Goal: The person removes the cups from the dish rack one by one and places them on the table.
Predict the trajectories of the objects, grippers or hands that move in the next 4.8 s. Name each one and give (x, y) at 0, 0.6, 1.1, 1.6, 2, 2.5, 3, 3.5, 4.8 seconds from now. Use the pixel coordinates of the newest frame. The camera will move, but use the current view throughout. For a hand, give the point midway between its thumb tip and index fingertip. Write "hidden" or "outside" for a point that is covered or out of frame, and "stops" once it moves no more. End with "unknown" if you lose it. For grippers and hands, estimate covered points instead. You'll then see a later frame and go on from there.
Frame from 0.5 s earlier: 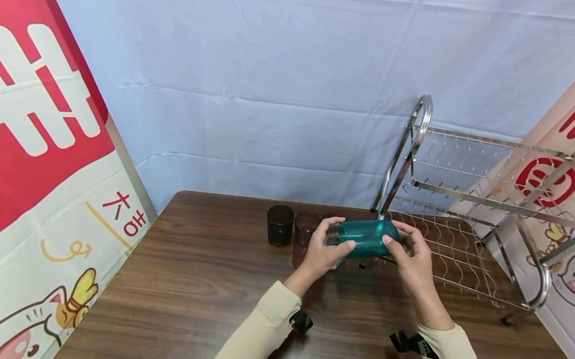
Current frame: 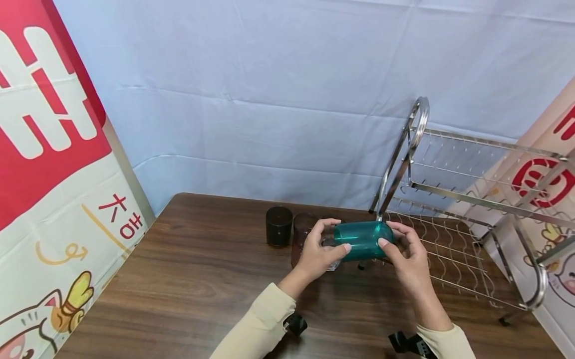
teal translucent cup: (363, 240) (345, 241) (328, 243) (312, 245) (302, 250) (288, 254) (276, 253) (273, 251) (280, 253)
left hand: (351, 233) (335, 233) (321, 232) (309, 234) (303, 238) (291, 243) (283, 242) (282, 238) (296, 238)
right hand: (390, 231) (380, 240) (368, 248) (352, 253) (348, 254) (339, 260) (326, 258) (313, 255) (304, 249)

